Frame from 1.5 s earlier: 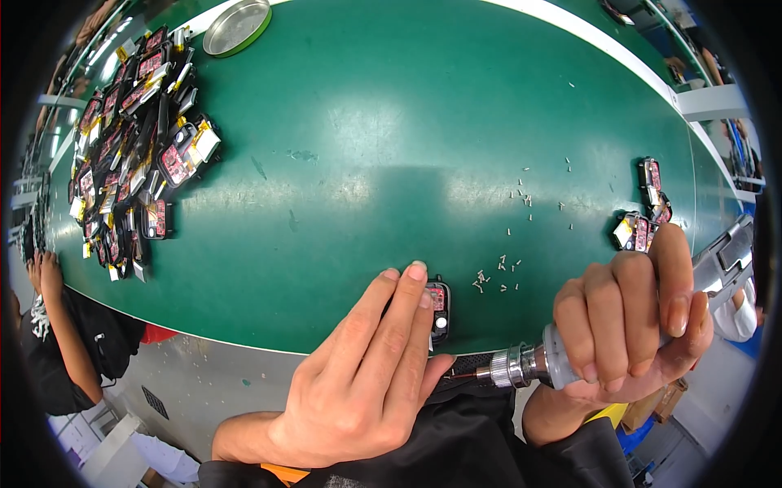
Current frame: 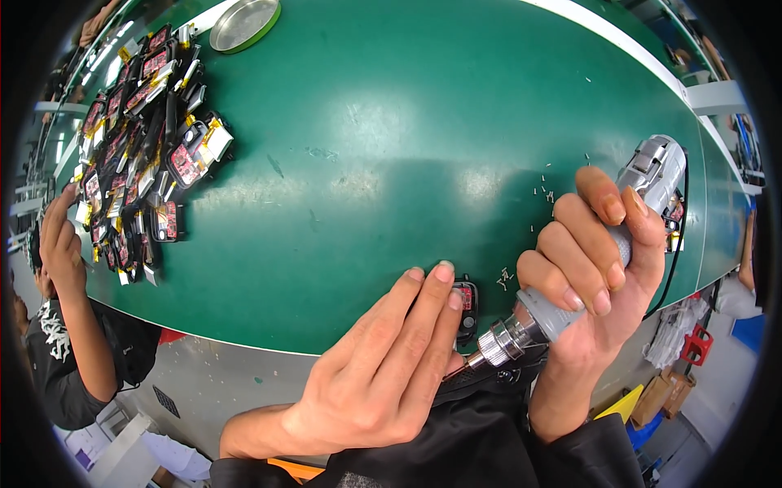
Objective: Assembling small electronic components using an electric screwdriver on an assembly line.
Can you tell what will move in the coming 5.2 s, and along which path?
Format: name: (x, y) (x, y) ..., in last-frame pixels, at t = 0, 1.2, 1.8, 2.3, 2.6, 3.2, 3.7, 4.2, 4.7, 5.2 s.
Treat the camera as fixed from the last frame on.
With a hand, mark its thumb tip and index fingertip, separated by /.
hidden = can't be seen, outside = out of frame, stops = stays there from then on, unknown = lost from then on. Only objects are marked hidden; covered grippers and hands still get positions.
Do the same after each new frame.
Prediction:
silver electric screwdriver: hidden (637, 298) (626, 284) (619, 284) (620, 280) (610, 295) (646, 331) (705, 324) (674, 302) (660, 290)
black module with red circuit board: (462, 307) (467, 317) (474, 317) (477, 315) (477, 314) (477, 312) (471, 302) (469, 286) (319, 229) (269, 231)
left hand: (460, 336)/(436, 298) (460, 336)/(439, 301) (457, 332)/(440, 300) (456, 331)/(439, 301) (457, 330)/(440, 301) (457, 329)/(440, 299) (440, 330)/(439, 295) (440, 316)/(444, 284) (292, 256)/(286, 231) (197, 243)/(202, 245)

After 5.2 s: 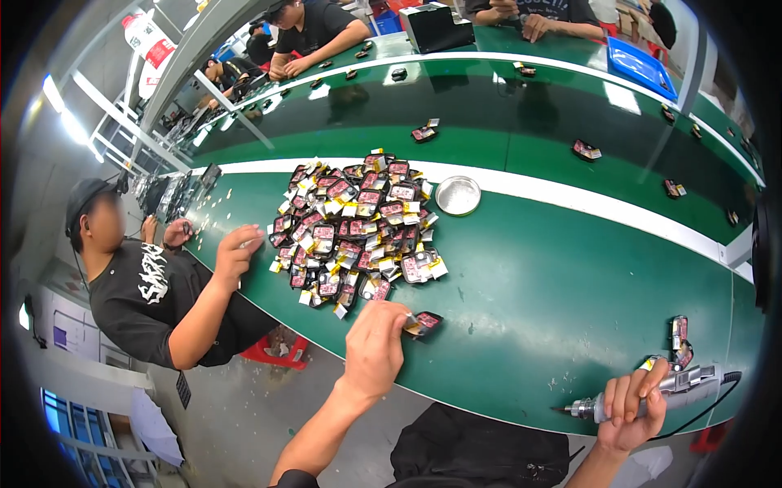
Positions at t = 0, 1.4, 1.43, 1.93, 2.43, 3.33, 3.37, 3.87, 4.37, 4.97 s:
silver electric screwdriver: (641, 396) (633, 410) (635, 410) (647, 422) (644, 414) (680, 373) (684, 374) (651, 395) (564, 429) (591, 424)
black module with red circuit board: (423, 325) (245, 235) stops
black module with red circuit board: (424, 132) (424, 132) (424, 132) (424, 132) (424, 132) (365, 128) (370, 131) (523, 179) (532, 317) (532, 369)
left hand: (400, 311)/(403, 314) (423, 361)/(426, 357) (426, 365)/(427, 362) (526, 411)/(525, 420) (537, 414)/(537, 422) (373, 128)/(352, 132) (375, 131)/(356, 136) (488, 209)/(506, 197) (501, 349)/(517, 328) (502, 412)/(514, 386)
right hand: (655, 389)/(647, 390) (651, 392)/(645, 397) (651, 394)/(645, 398) (692, 404)/(679, 411) (684, 402)/(675, 402) (677, 371)/(671, 371) (676, 371)/(670, 371) (673, 382)/(663, 384) (571, 426)/(562, 425) (605, 427)/(589, 431)

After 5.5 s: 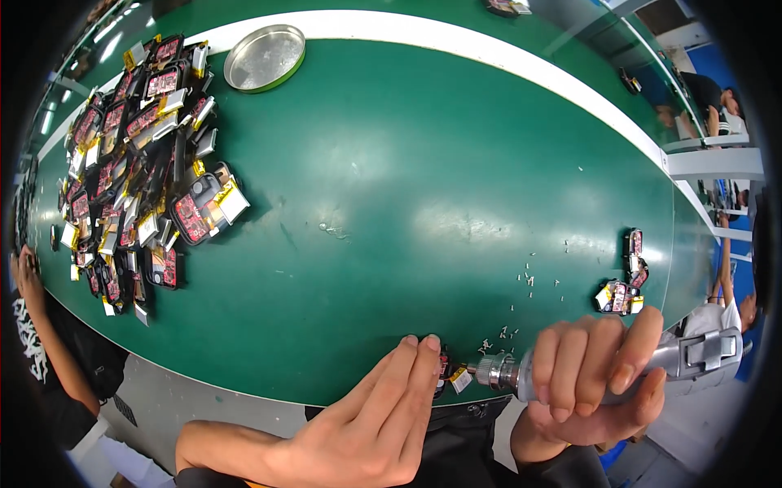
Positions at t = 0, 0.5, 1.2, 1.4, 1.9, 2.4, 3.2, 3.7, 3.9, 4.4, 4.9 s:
silver electric screwdriver: (599, 370) (587, 405) (641, 374) (624, 367) (605, 355) (605, 362) (602, 366) (613, 397) (617, 418) (610, 422) (605, 379)
black module with red circuit board: (440, 370) (438, 369) (266, 408) (38, 224) hidden hidden hidden hidden hidden hidden hidden
left hand: (408, 389)/(420, 367) (409, 386)/(416, 364) (276, 340)/(274, 312) (56, 227)/(46, 206) (406, 257)/(444, 220) (487, 225)/(499, 217) (508, 244)/(528, 240) (446, 416)/(458, 411) (457, 434)/(467, 428) (456, 437)/(459, 437) (472, 401)/(476, 380)
right hand: (668, 369)/(624, 377) (607, 451)/(588, 427) (661, 373)/(644, 367) (645, 355)/(633, 358) (621, 344)/(612, 345) (618, 352)/(611, 351) (619, 351)/(612, 353) (657, 377)/(650, 380) (669, 397)/(659, 401) (659, 404)/(647, 404) (647, 360)/(635, 362)

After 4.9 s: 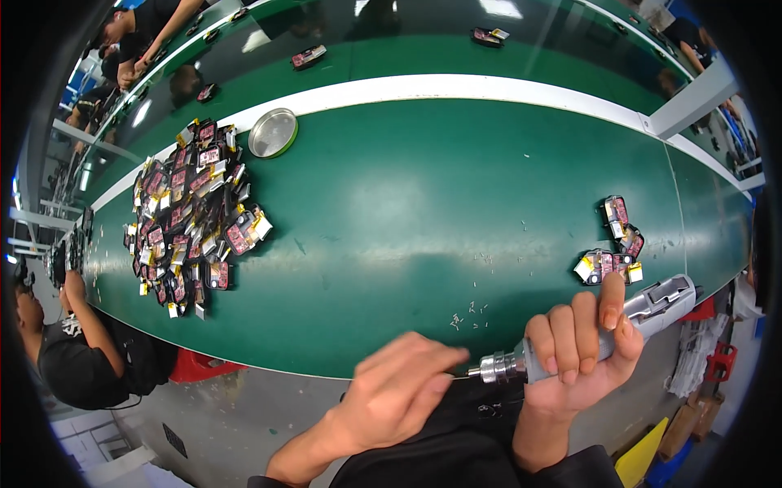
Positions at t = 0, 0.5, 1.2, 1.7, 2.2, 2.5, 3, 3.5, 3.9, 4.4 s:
silver electric screwdriver: (580, 343) (584, 325) (586, 325) (490, 397) (502, 394) (558, 353) (514, 330) (505, 363) (611, 340) (602, 342)
black module with red circuit board: (207, 91) (207, 91) (346, 168) (421, 322) (424, 348) (427, 349) (425, 348) (419, 347) (150, 232) hidden
left hand: (446, 366)/(454, 351) (182, 96)/(173, 92) (314, 202)/(356, 156) (408, 346)/(421, 314) (406, 369)/(420, 338) (406, 373)/(413, 345) (410, 371)/(415, 348) (409, 376)/(421, 344) (164, 260)/(147, 227) (544, 231)/(561, 212)
right hand: (628, 317)/(613, 321) (611, 309)/(599, 311) (604, 313)/(596, 314) (468, 384)/(464, 384) (489, 391)/(478, 388) (631, 355)/(580, 350) (546, 342)/(535, 338) (457, 395)/(484, 377) (640, 331)/(626, 331) (603, 338)/(591, 337)

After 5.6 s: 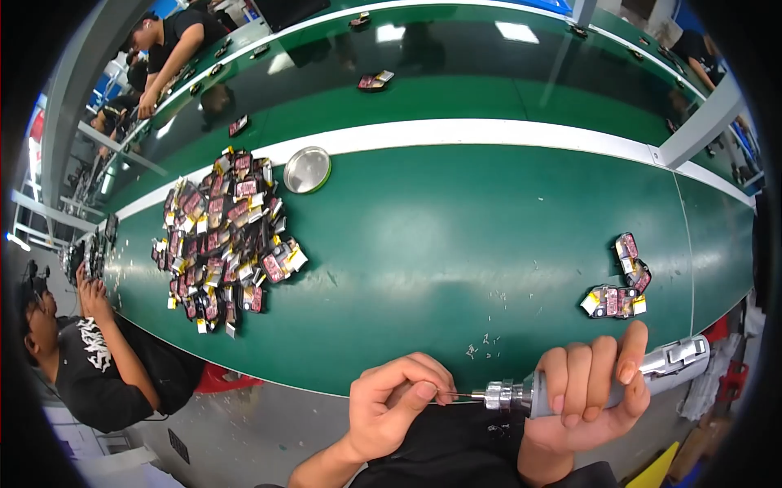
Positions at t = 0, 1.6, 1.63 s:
silver electric screwdriver: (593, 386) (621, 320) (623, 320)
black module with red circuit board: (238, 124) (223, 146) (226, 148)
left hand: (431, 383)/(441, 388) (228, 124)/(210, 135) (227, 131)/(210, 137)
right hand: (636, 367)/(624, 372) (606, 313)/(602, 314) (606, 317)/(601, 317)

